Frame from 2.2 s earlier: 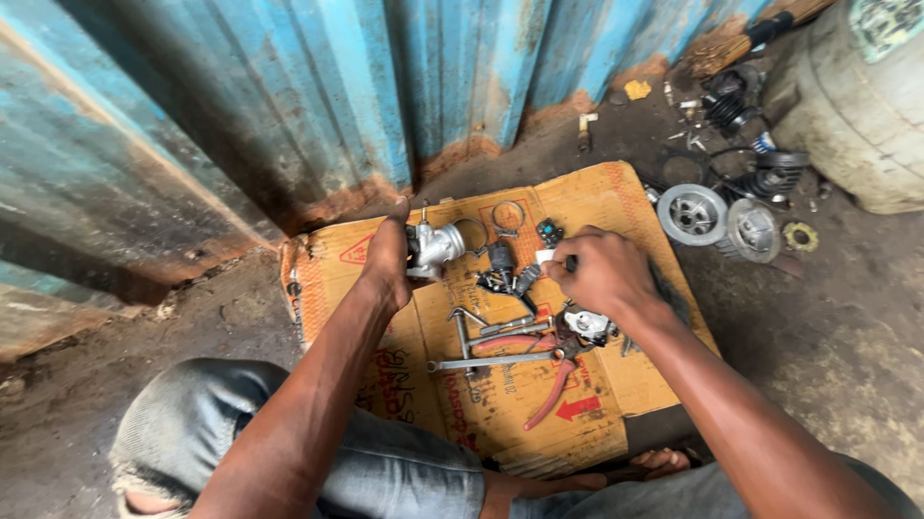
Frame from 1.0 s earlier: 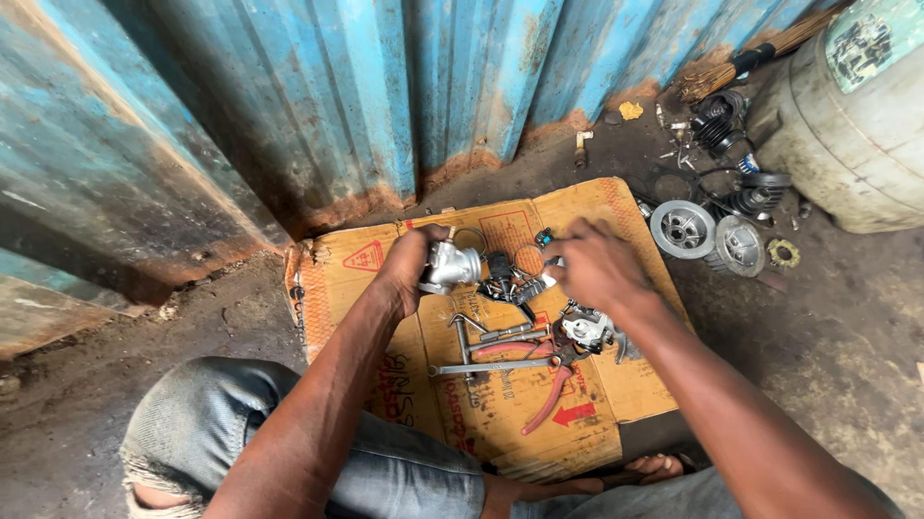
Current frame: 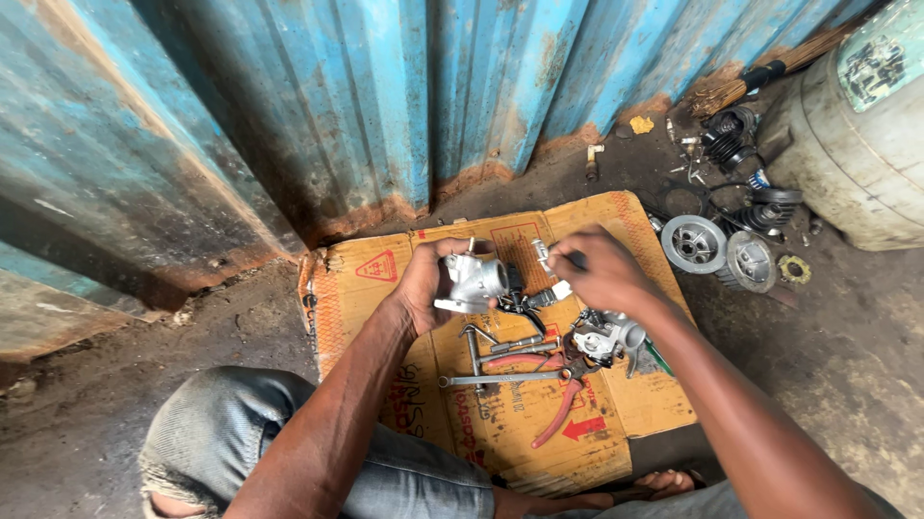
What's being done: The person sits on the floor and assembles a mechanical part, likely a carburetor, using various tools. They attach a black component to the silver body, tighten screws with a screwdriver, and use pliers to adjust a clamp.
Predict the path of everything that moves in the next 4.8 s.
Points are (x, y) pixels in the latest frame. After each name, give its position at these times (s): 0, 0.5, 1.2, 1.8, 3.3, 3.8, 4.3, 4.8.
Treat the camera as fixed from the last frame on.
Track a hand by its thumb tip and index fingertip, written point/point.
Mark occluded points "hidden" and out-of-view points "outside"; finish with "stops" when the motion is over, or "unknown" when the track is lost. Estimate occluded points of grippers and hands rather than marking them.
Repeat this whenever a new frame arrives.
silver metal intake elbow: (472, 281) (508, 313) (512, 317) (518, 339) (529, 295) (533, 305) (538, 309) (531, 300)
black rubber coupling sleeve: (573, 261) (580, 297) (560, 296) (572, 314) (570, 295) (566, 306) (564, 312) (564, 303)
metal hose clamp: (543, 257) (538, 285) (543, 285) (557, 309) (554, 288) (559, 299) (561, 306) (555, 297)
left hand: (467, 239)/(495, 247) (506, 262)/(542, 264) (508, 266)/(536, 280) (529, 290)/(544, 285) (559, 318)/(550, 264) (565, 333)/(554, 294) (567, 347)/(554, 307) (562, 332)/(549, 290)
right hand: (552, 262)/(556, 260) (551, 293)/(545, 298) (563, 263)/(541, 264) (554, 284)/(545, 287) (577, 263)/(564, 252) (572, 277)/(562, 265) (571, 282)/(563, 278) (562, 269)/(549, 268)

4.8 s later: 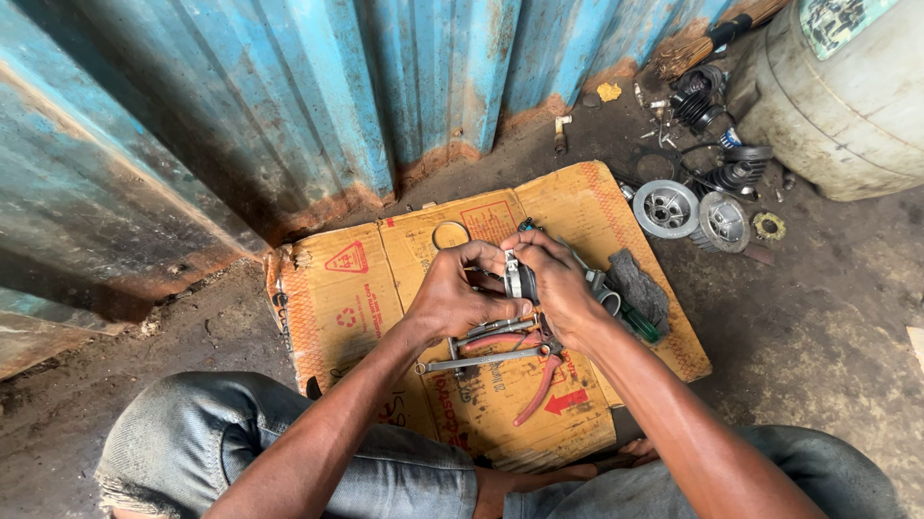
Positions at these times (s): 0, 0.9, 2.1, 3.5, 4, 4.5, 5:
silver metal intake elbow: (491, 283) (490, 291) (485, 284) (476, 298) (483, 303) stops
metal hose clamp: (513, 277) (510, 293) (519, 279) (513, 291) stops
left hand: (522, 312)/(509, 270) (524, 323)/(509, 282) (487, 276)/(473, 247) (485, 272)/(488, 274) (490, 269)/(497, 279) stops
right hand: (521, 248)/(508, 248) (504, 261)/(493, 249) (529, 240)/(513, 250) (520, 248)/(501, 271) (514, 259)/(502, 266) (528, 256)/(511, 275) (523, 262)/(507, 276)

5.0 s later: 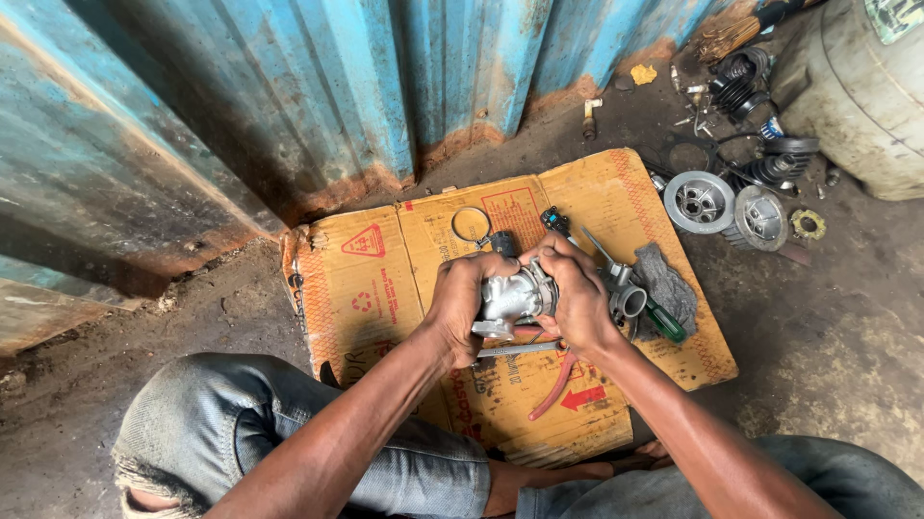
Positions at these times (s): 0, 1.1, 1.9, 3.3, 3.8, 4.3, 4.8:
silver metal intake elbow: (505, 300) (510, 298) (509, 311) (525, 334) (504, 306) (508, 330) (504, 309)
black rubber coupling sleeve: (546, 291) (545, 294) (567, 317) (574, 342) (561, 310) (555, 330) (555, 310)
metal hose clamp: (540, 290) (539, 292) (551, 316) (560, 342) (544, 308) (544, 329) (538, 308)
left hand: (509, 263)/(520, 274) (494, 262)/(518, 292) (507, 259)/(530, 284) (519, 303)/(539, 309) (499, 262)/(533, 284) (491, 287)/(516, 309) (491, 268)/(525, 294)
right hand: (549, 257)/(532, 271) (546, 263)/(529, 269) (549, 256)/(532, 266) (538, 257)/(542, 274) (544, 225)/(503, 261) (537, 290)/(524, 301) (538, 249)/(516, 278)

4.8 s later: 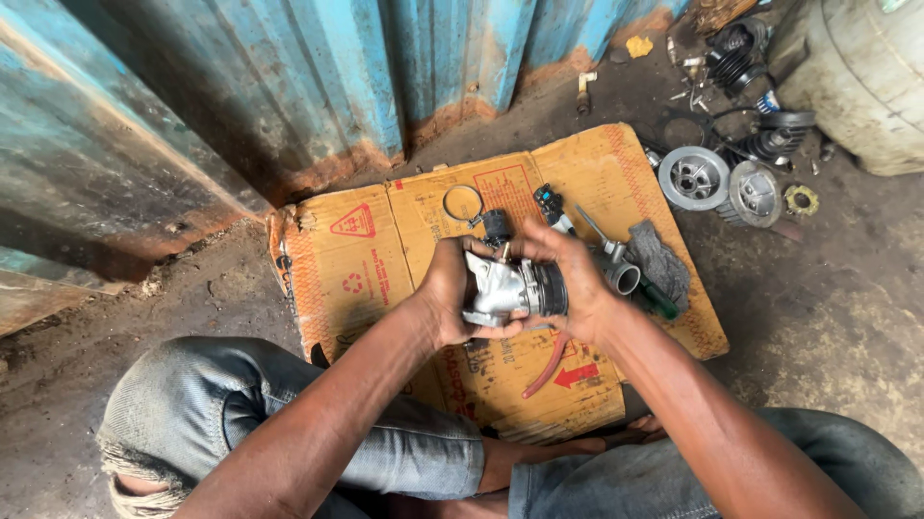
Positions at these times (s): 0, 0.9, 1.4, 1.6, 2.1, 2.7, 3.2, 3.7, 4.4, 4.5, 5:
silver metal intake elbow: (497, 288) (500, 290) (507, 298) (514, 303) (514, 296) (484, 276) (485, 219) (441, 213) (450, 227) (447, 230) (467, 237)
black rubber coupling sleeve: (549, 288) (547, 287) (555, 290) (556, 294) (558, 284) (523, 260) (510, 247) (445, 250) (456, 266) (452, 267) (468, 279)
metal hose clamp: (531, 287) (531, 285) (539, 286) (538, 290) (542, 283) (508, 260) (498, 236) (442, 231) (454, 246) (451, 246) (465, 257)
left hand: (484, 247)/(518, 273) (499, 252)/(510, 257) (493, 275)/(509, 257) (500, 292)/(521, 275) (505, 277)/(523, 267) (505, 246)/(503, 239) (441, 208)/(467, 234) (442, 189)/(456, 204) (460, 209)/(471, 217) (455, 206)/(465, 219) (475, 220)/(488, 235)
right hand: (532, 226)/(509, 257) (545, 214)/(522, 249) (532, 228)/(515, 237) (532, 241)/(520, 244) (537, 235)/(536, 251) (532, 204)/(511, 214) (478, 273)/(514, 219) (560, 249)/(553, 239) (530, 296)/(517, 288) (527, 259)/(517, 248) (536, 235)/(528, 224)

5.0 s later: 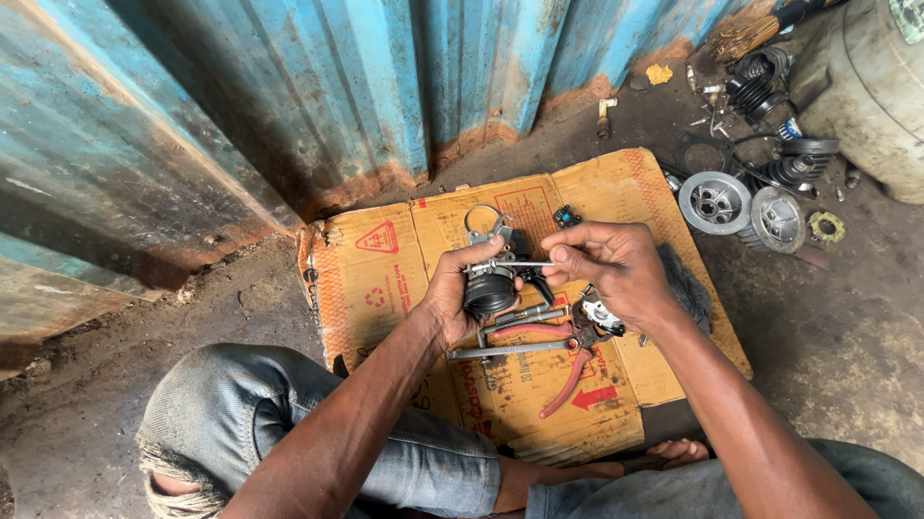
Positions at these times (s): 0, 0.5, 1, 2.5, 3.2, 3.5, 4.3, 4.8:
right hand: (556, 253)/(549, 242) (559, 254)/(551, 245) (558, 249)/(550, 242) (543, 241)/(531, 252) (555, 239)/(534, 236) (535, 250)/(541, 247) (554, 237)/(537, 231) (541, 241)/(530, 236)

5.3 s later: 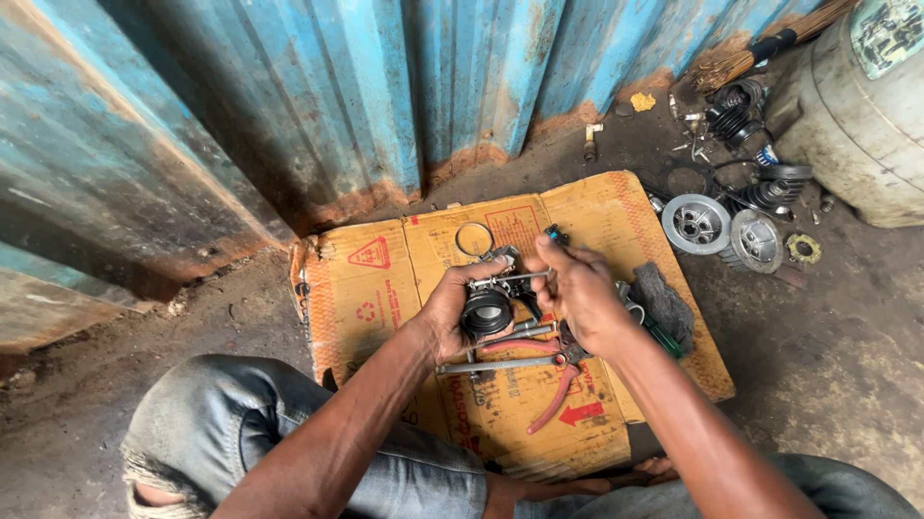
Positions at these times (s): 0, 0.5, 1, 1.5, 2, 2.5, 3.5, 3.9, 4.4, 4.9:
left hand: (501, 258)/(509, 283) (499, 258)/(505, 280) (497, 256)/(505, 277) (498, 257)/(503, 276) (495, 253)/(503, 276) (498, 258)/(504, 277) (503, 260)/(501, 273) (506, 261)/(503, 266) (502, 260)/(491, 254) (503, 265)/(506, 279)
right hand: (541, 244)/(531, 267) (527, 273)/(534, 268) (536, 261)/(516, 263) (543, 253)/(522, 255) (533, 268)/(530, 274) (535, 251)/(523, 267) (547, 261)/(524, 260) (547, 257)/(538, 275) (539, 268)/(535, 306) (543, 259)/(532, 299)

